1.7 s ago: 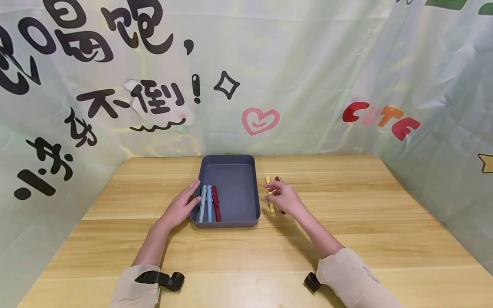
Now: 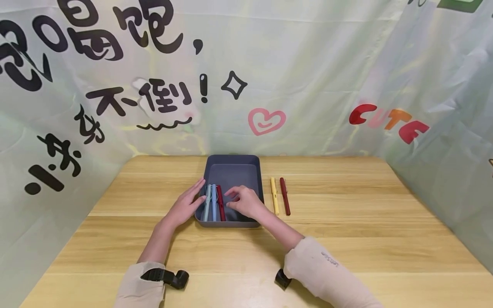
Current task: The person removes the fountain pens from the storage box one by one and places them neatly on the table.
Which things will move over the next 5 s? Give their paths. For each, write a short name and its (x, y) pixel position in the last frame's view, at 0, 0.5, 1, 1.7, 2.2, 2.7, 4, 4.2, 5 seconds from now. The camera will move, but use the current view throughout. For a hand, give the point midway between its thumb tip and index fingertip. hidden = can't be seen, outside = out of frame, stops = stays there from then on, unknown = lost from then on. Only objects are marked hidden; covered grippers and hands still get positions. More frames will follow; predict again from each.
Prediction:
dark red fountain pen: (221, 203) (221, 203) (221, 203) (225, 201) (225, 201) (228, 201) (236, 196) (240, 195) (255, 191)
right hand: (229, 202) (224, 206) (222, 208) (224, 211) (227, 208) (230, 205) (239, 201) (242, 199) (258, 195)

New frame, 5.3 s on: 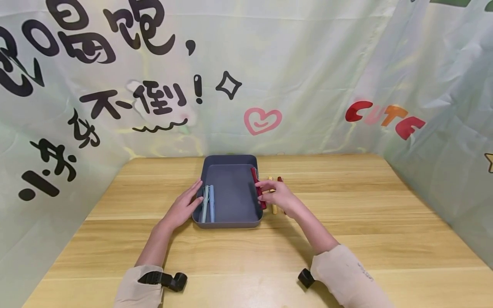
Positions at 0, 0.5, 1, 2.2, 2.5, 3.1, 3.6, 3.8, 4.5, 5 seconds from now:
dark red fountain pen: (259, 188) (269, 186) (277, 187) (286, 186) (288, 186) (292, 189) stops
right hand: (262, 192) (272, 192) (280, 190) (289, 189) (292, 190) (297, 192) stops

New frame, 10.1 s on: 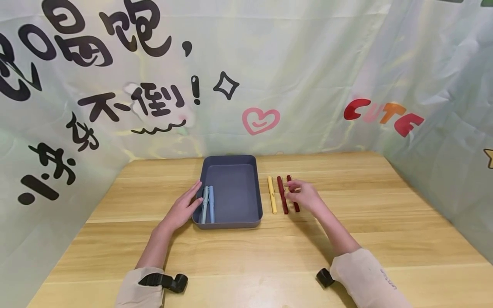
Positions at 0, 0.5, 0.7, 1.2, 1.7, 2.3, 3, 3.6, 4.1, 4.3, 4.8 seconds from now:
right hand: (290, 190) (279, 191) (272, 191) (253, 191) (236, 197) (219, 203) (213, 207) (213, 208) (213, 210) (214, 209) (217, 206)

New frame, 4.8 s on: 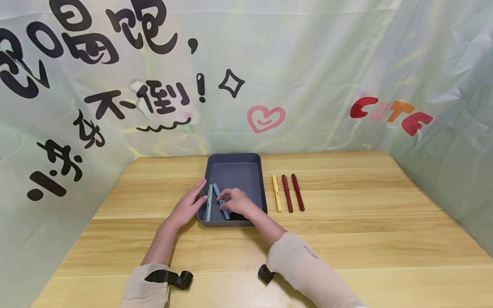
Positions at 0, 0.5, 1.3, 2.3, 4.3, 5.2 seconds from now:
light blue fountain pen: (221, 201) (224, 200) (224, 199) (232, 196) (266, 189) (279, 187)
right hand: (222, 205) (224, 203) (225, 205) (232, 201) (267, 194) (280, 192)

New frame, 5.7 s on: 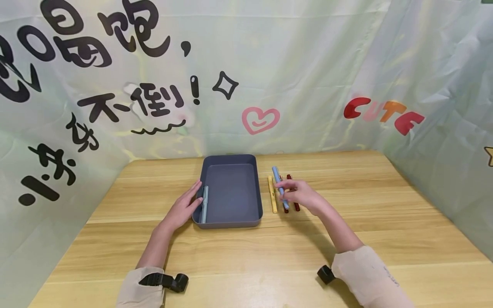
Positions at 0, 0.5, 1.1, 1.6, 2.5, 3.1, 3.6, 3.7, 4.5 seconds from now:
light blue fountain pen: (280, 187) (288, 185) (296, 183) (301, 186) (303, 190) stops
right hand: (282, 192) (290, 190) (298, 187) (304, 189) (306, 192) stops

